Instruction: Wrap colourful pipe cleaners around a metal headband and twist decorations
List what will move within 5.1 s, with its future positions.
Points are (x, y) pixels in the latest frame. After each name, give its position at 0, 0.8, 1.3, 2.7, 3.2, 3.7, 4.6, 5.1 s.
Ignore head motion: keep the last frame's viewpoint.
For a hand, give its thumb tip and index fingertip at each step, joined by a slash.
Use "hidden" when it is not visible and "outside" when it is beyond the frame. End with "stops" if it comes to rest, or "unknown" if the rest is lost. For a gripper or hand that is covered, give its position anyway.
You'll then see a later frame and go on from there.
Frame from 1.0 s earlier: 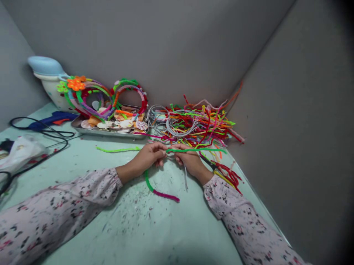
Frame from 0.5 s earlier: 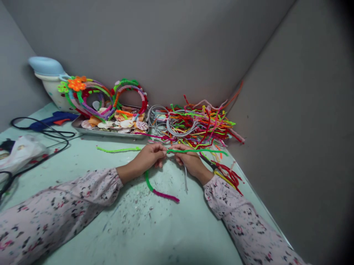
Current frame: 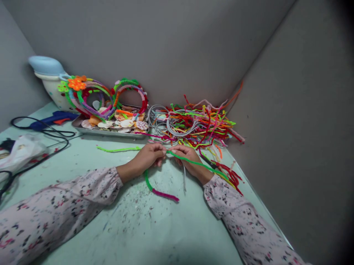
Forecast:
metal headband partly wrapped in magenta and green: (148, 181) (146, 182) (146, 181) (145, 182) (146, 180) (145, 180) stops
long green pipe cleaner: (198, 164) (188, 183) (178, 188) (181, 187) (186, 183) (184, 182) (172, 156) (172, 152)
right hand: (171, 150)/(168, 152) (170, 154)/(170, 154) (170, 156)/(168, 154) (171, 154)/(170, 155) (169, 156)/(169, 152) (168, 156)/(168, 153) (174, 157)/(169, 159) (176, 152)/(170, 150)

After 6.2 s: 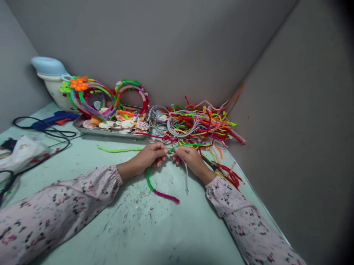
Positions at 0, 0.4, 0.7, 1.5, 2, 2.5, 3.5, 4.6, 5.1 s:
long green pipe cleaner: (189, 145) (185, 141) (187, 139) (187, 138) (193, 140) (196, 148) (187, 180) (188, 179) (191, 180)
right hand: (174, 148)/(173, 157) (171, 150)/(173, 155) (171, 150)/(174, 154) (173, 150)/(175, 154) (172, 154)/(172, 152) (173, 155)/(171, 154) (176, 159)/(170, 158) (171, 155)/(173, 156) (171, 157)/(169, 157)

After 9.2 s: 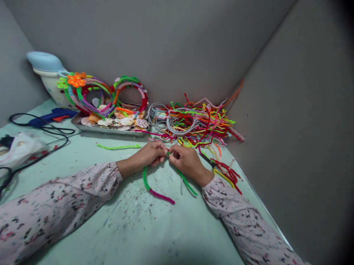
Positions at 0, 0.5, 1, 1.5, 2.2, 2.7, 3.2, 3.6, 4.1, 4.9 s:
long green pipe cleaner: (184, 178) (188, 172) (191, 165) (188, 167) (190, 177) (171, 152) (182, 148) (185, 146) (182, 140) (190, 143)
right hand: (172, 156)/(169, 155) (175, 148)/(171, 152) (173, 152)/(170, 150) (170, 154)/(169, 151) (173, 152)/(167, 151) (174, 153)/(168, 152) (174, 150)/(170, 147) (171, 151)/(171, 147) (183, 143)/(182, 139) (172, 149)/(171, 150)

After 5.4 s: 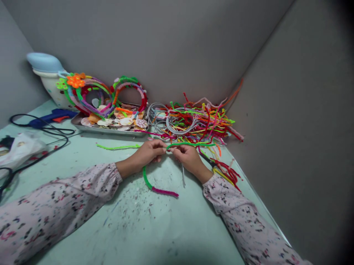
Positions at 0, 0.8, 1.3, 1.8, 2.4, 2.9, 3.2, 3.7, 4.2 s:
long green pipe cleaner: (190, 144) (191, 151) (191, 151) (192, 153) (183, 173) (183, 174) (183, 175) stops
right hand: (172, 149)/(173, 155) (172, 151)/(168, 150) (173, 152)/(168, 150) (173, 154)/(170, 152) (175, 155)/(168, 155) (172, 153)/(170, 155) (170, 152)/(171, 154) (170, 154)/(168, 155) (171, 155)/(167, 157)

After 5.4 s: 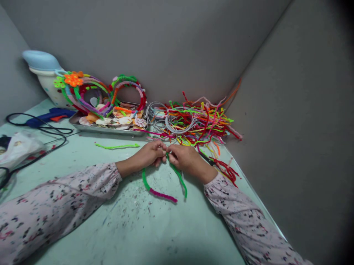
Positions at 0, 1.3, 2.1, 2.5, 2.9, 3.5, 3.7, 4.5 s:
long green pipe cleaner: (179, 175) (183, 167) (170, 152) (170, 151) (169, 149) (176, 143) (176, 142) (178, 140)
left hand: (167, 154)/(167, 152) (168, 151)/(167, 150) (168, 151)/(166, 151) (169, 151)/(165, 151) (168, 149)/(165, 148) (168, 148)/(164, 147) stops
right hand: (171, 155)/(168, 155) (174, 150)/(171, 149) (170, 153)/(167, 152) stops

